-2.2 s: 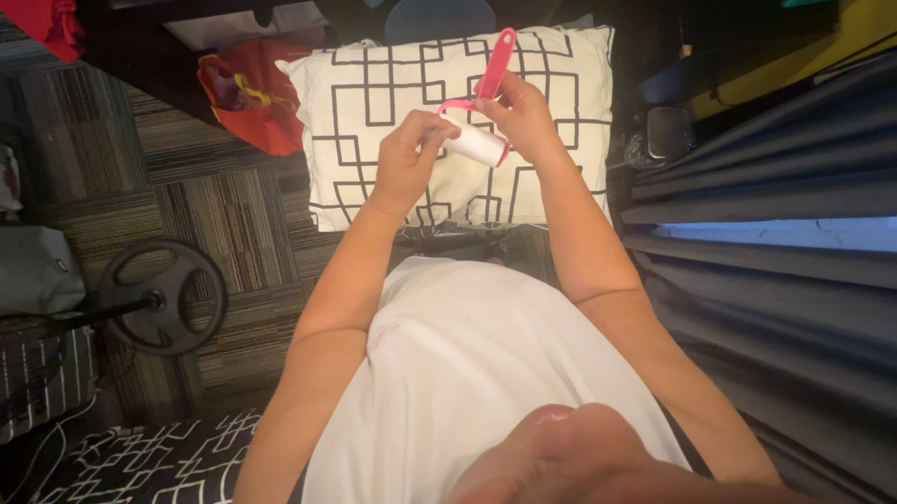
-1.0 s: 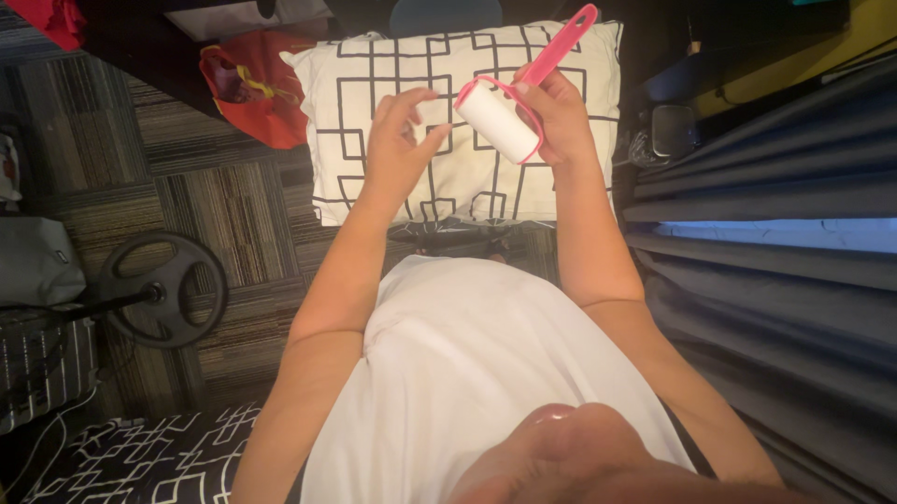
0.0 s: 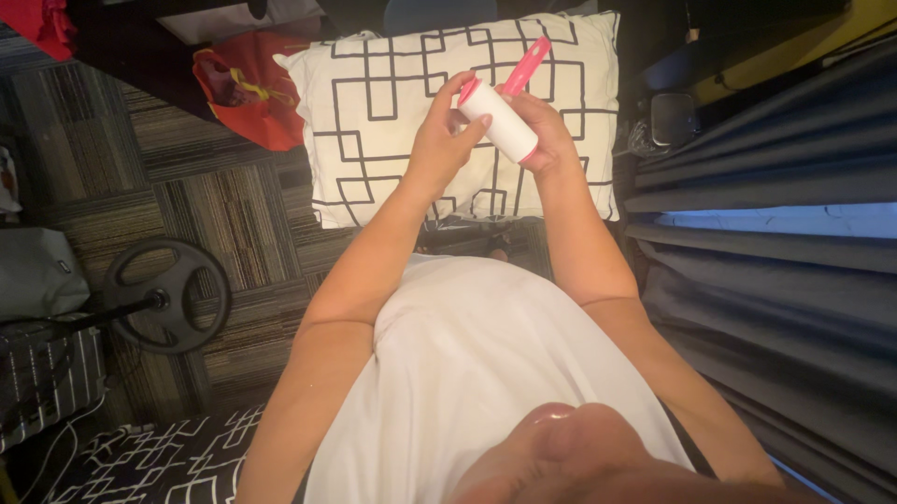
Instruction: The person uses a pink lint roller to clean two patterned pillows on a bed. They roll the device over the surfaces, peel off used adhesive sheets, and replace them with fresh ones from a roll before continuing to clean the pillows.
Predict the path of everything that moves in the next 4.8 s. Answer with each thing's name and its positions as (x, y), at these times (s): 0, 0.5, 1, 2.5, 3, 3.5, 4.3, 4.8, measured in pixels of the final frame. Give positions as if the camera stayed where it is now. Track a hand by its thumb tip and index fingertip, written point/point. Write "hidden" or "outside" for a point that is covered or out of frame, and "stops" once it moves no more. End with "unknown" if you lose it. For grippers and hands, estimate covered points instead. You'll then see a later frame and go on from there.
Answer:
pink lint roller: (505, 109) (512, 124) (513, 126) (527, 106) (534, 112) (529, 115) (524, 126) (526, 114)
left hand: (485, 125)/(469, 77) (479, 139)/(489, 98) (472, 152)/(478, 116) (514, 145)/(508, 123) (521, 140)/(513, 114) (498, 117)/(498, 106) (480, 127)/(473, 133) (487, 122)/(479, 112)
right hand: (509, 96)/(494, 93) (508, 110)/(496, 106) (516, 108)/(514, 100) (537, 92)/(536, 85) (544, 97)/(535, 90) (537, 100)/(533, 93) (527, 112)/(520, 108) (533, 101)/(528, 94)

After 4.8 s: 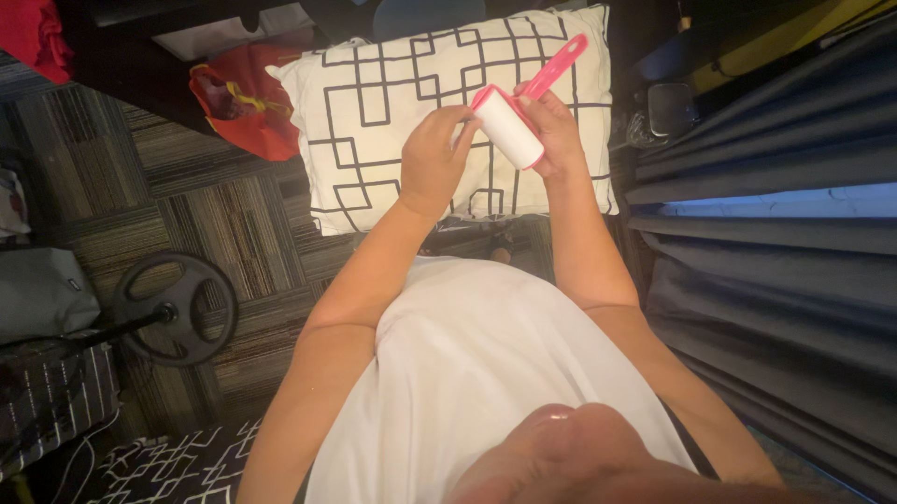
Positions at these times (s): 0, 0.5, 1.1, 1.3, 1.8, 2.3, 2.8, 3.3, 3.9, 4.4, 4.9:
pink lint roller: (517, 112) (519, 108) (519, 102) (520, 102) (536, 94) (600, 66) (608, 71) (602, 55) (592, 49) (614, 15) (531, 74)
white adhesive sheet: hidden hidden hidden hidden hidden (541, 79) (573, 76) (562, 80) (534, 69) (495, 86) (446, 141)
left hand: (477, 122)/(469, 113) (470, 111)/(465, 105) (478, 109)/(468, 101) (473, 107)/(467, 101) (484, 103)/(482, 100) (545, 92)/(534, 80) (566, 74)/(565, 76) (527, 92)/(525, 95) (548, 81)/(526, 72) (449, 92)/(444, 85) (426, 125)/(407, 101)
right hand: (523, 99)/(519, 92) (529, 92)/(524, 86) (533, 87)/(527, 79) (541, 84)/(540, 76) (557, 79)/(560, 69) (617, 48)/(608, 41) (621, 48)/(606, 45) (622, 32)/(602, 35) (618, 25)/(596, 30) (643, 6)/(626, 6) (542, 52)/(531, 52)

